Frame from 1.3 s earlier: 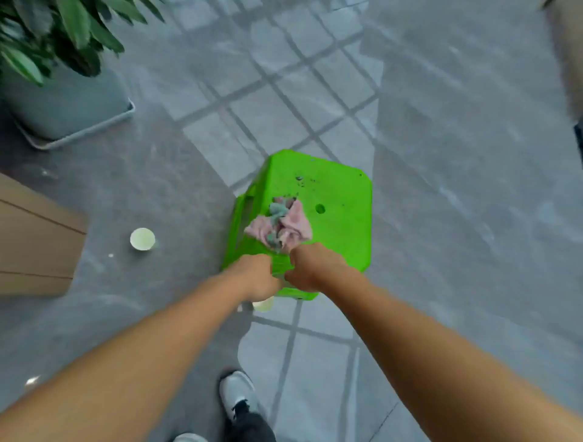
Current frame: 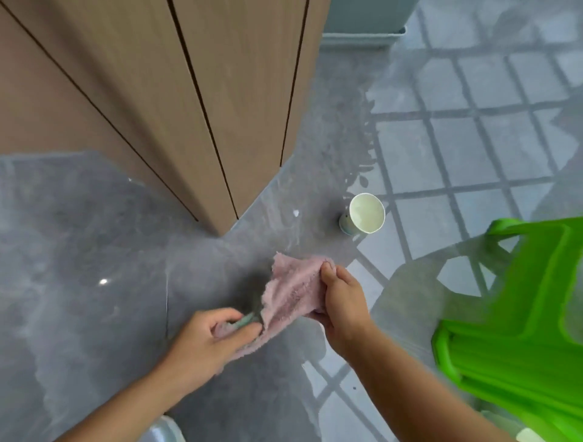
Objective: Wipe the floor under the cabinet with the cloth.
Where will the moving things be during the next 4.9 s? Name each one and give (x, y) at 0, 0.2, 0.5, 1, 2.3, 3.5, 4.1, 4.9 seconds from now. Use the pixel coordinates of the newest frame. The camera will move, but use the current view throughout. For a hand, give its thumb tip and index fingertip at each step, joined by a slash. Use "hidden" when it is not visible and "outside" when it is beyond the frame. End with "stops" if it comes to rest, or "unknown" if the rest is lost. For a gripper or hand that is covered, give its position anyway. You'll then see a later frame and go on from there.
pink and green cloth: (287, 296) (291, 240) (276, 237) (281, 220) (305, 176) (278, 189) (301, 164) (83, 185)
left hand: (263, 329)/(252, 336) (273, 287)/(265, 263) (258, 286)/(244, 247) (197, 318)/(159, 293) (196, 315)/(157, 292) (195, 316)/(156, 292) (195, 314)/(155, 291) (189, 321)/(137, 304)
right hand: (325, 266)/(308, 268) (322, 219)/(315, 225) (265, 235)/(303, 194) (264, 226)/(279, 185) (292, 196)/(308, 168) (260, 203)/(281, 185) (282, 181)/(307, 155) (81, 212)/(76, 177)

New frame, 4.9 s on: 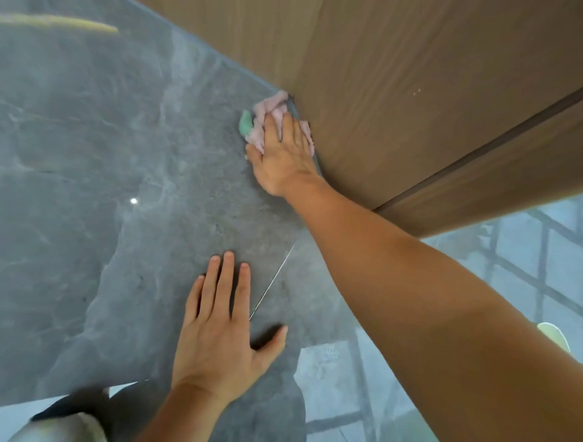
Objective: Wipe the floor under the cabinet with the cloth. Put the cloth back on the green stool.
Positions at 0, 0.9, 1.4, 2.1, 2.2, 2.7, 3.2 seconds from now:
pink and green cloth: (273, 123) (278, 183) (357, 281) (472, 360) (533, 436) outside hidden
left hand: (277, 327)/(237, 268) (265, 314)/(238, 264) (269, 317)/(240, 266) (483, 284)/(460, 298) (564, 365)/(537, 387) outside unknown
right hand: (253, 145)/(271, 112) (255, 217)/(267, 177) (354, 316)/(358, 276) (478, 391)/(503, 352) outside/(565, 422) outside unknown

